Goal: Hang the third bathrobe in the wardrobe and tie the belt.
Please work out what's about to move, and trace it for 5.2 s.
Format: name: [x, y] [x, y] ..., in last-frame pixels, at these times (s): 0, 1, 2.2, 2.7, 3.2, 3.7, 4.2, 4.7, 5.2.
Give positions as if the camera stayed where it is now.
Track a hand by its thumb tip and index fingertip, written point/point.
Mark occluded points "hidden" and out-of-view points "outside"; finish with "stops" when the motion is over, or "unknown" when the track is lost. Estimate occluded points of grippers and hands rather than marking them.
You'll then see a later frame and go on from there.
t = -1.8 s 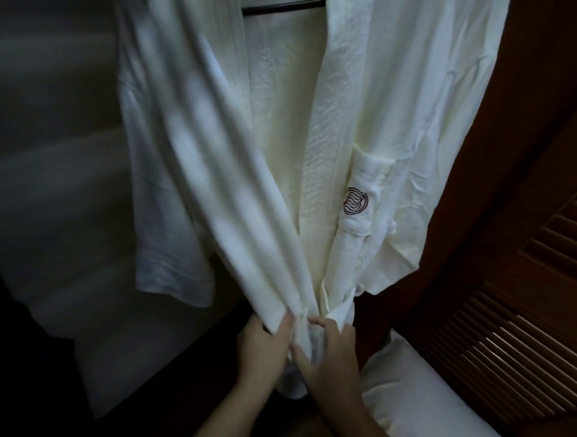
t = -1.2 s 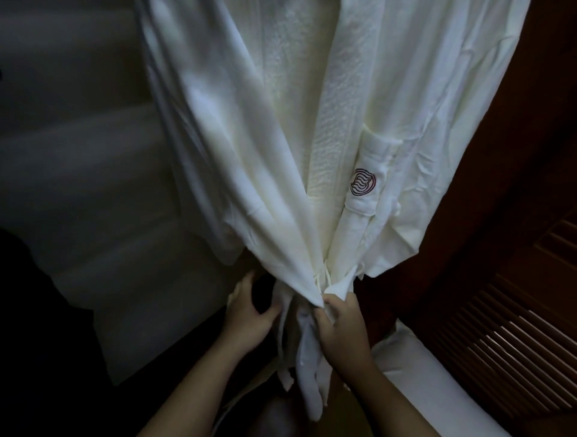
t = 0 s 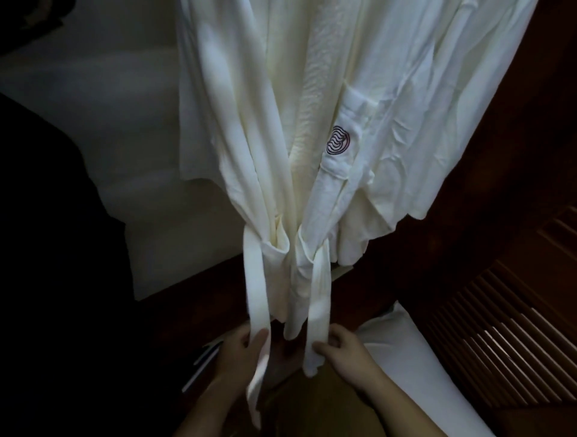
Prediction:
white bathrobe belt: [288, 270] [282, 336] [315, 310] [288, 287] [285, 265] [309, 248] [315, 223] [304, 210] [282, 206]
left hand: [265, 331]/[269, 333] [263, 331]/[277, 330] [312, 300]/[298, 277] [276, 289]/[274, 273] [281, 251]/[279, 246] [298, 233]/[293, 224] [298, 217]/[299, 214] [263, 201]/[256, 215] [270, 172]/[260, 177]
right hand: [314, 343]/[313, 338] [269, 391]/[263, 395] [391, 285]/[398, 273] [309, 257]/[315, 268] [289, 271]/[284, 269] [342, 254]/[331, 256] [313, 242]/[314, 236] [326, 212]/[319, 215] [287, 239]/[284, 227]

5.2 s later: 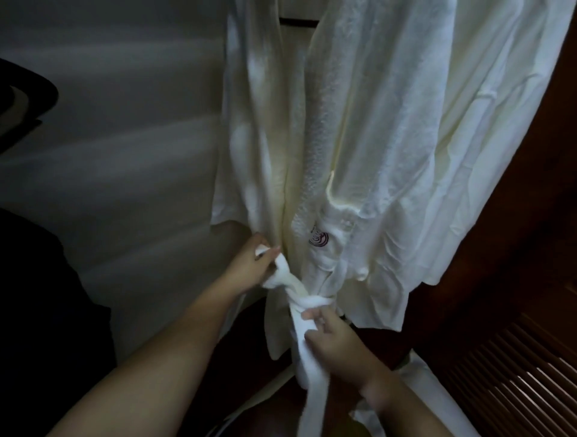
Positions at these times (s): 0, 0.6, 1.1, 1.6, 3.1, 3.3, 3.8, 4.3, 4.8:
white bathrobe: [311, 194] [331, 186] [323, 185] [311, 189] [327, 191] [335, 194] [311, 175] stops
white bathrobe belt: [296, 290] [331, 277] [358, 292] [321, 302] [290, 280] [300, 277] [318, 271] [312, 268] [295, 267]
left hand: [278, 249]/[267, 254] [357, 250]/[348, 237] [355, 262]/[351, 247] [329, 305]/[313, 301] [319, 233]/[318, 223] [356, 234]/[332, 244] [282, 254]/[276, 265] [250, 244]/[250, 252] [251, 274]/[255, 278]
right hand: [307, 336]/[301, 319] [345, 306]/[348, 289] [358, 307]/[355, 300] [329, 300]/[324, 309] unknown

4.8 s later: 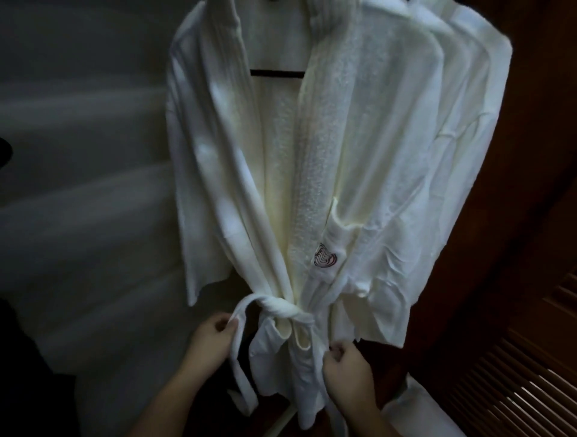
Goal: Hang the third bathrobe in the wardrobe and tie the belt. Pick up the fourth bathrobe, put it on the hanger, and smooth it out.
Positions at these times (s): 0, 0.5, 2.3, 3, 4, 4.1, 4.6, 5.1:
white bathrobe: [293, 221] [293, 221] [356, 154] [365, 131] hidden hidden hidden hidden
white bathrobe belt: [284, 309] [267, 280] hidden hidden hidden hidden hidden hidden
left hand: [237, 320]/[241, 324] [248, 96]/[202, 72] outside [411, 171]/[386, 132] unknown
right hand: [329, 351]/[325, 347] [337, 86]/outside [426, 42]/[411, 28] [496, 165]/[512, 122] unknown

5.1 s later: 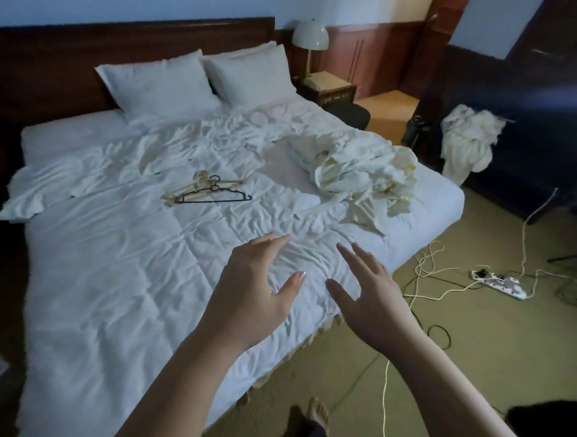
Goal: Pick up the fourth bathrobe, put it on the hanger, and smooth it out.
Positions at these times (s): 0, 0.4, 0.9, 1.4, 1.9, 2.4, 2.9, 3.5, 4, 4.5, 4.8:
white bathrobe: [361, 176] [361, 176] [361, 176] [361, 176] [356, 173] [356, 151] [321, 152] [191, 203] [241, 222] [244, 221] [235, 231]
left hand: [300, 274]/[289, 235] [358, 190]/[347, 167] [357, 157]/[350, 150] [332, 162]/[320, 162] [318, 177]/[317, 181] [301, 157]/[303, 155] [230, 139]/[233, 140] [38, 166]/[45, 165] [168, 226]/[168, 224] [188, 204]/[182, 209] [187, 214]/[185, 216]
right hand: [329, 280]/[341, 241] [369, 197]/[376, 173] [370, 166]/[375, 151] [355, 160]/[352, 149] [344, 165]/[340, 164] [339, 150]/[340, 148] [290, 132]/[291, 133] [159, 168]/[166, 172] [240, 165]/[240, 168] [246, 178]/[243, 180] [238, 194]/[235, 193]

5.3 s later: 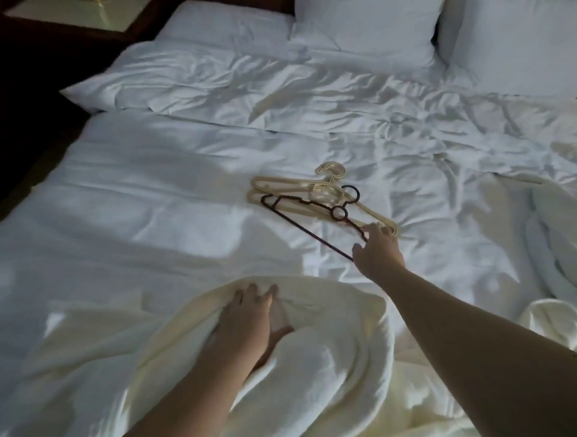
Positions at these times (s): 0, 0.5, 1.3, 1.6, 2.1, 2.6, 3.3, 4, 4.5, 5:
white bathrobe: [302, 378] [297, 376] outside [282, 423] [289, 430] outside outside outside outside outside
dark brown plastic hanger: [330, 224] [332, 230] [310, 378] [312, 361] [308, 372] [286, 394] [321, 362] [342, 365] [321, 368] [256, 363]
left hand: [294, 322]/[274, 279] [287, 322]/[275, 287] [273, 260]/[270, 265] [296, 303]/[300, 295] [305, 311]/[304, 309] [306, 305]/[305, 304] [215, 299]/[210, 253] outside [253, 369]/[205, 390] [96, 426]/[152, 398]
right hand: [360, 245]/[363, 229] [365, 237]/[362, 235] [356, 384]/[340, 383] [338, 350]/[344, 339] [325, 326]/[335, 331] [319, 335]/[329, 338] [353, 315]/[364, 306] [384, 295]/[403, 282] [451, 294]/[422, 287] outside/[292, 364]

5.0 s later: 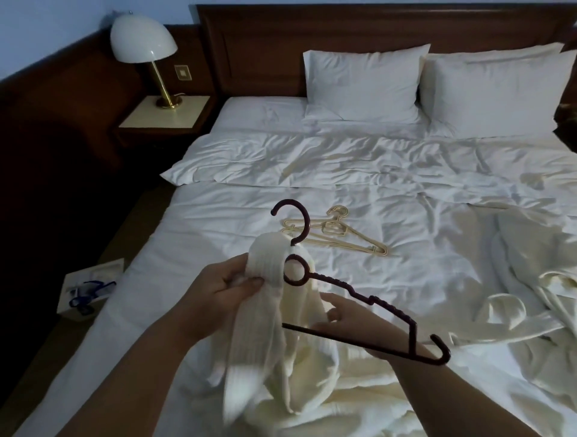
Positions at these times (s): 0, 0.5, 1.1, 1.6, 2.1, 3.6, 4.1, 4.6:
white bathrobe: [302, 369] outside hidden hidden hidden hidden hidden hidden
dark brown plastic hanger: [291, 293] [264, 294] [271, 277] hidden hidden hidden hidden hidden
left hand: [259, 280]/[271, 272] [214, 290]/[210, 297] [128, 220]/[139, 236] unknown
right hand: [310, 328]/[307, 303] [430, 237]/[430, 248] unknown

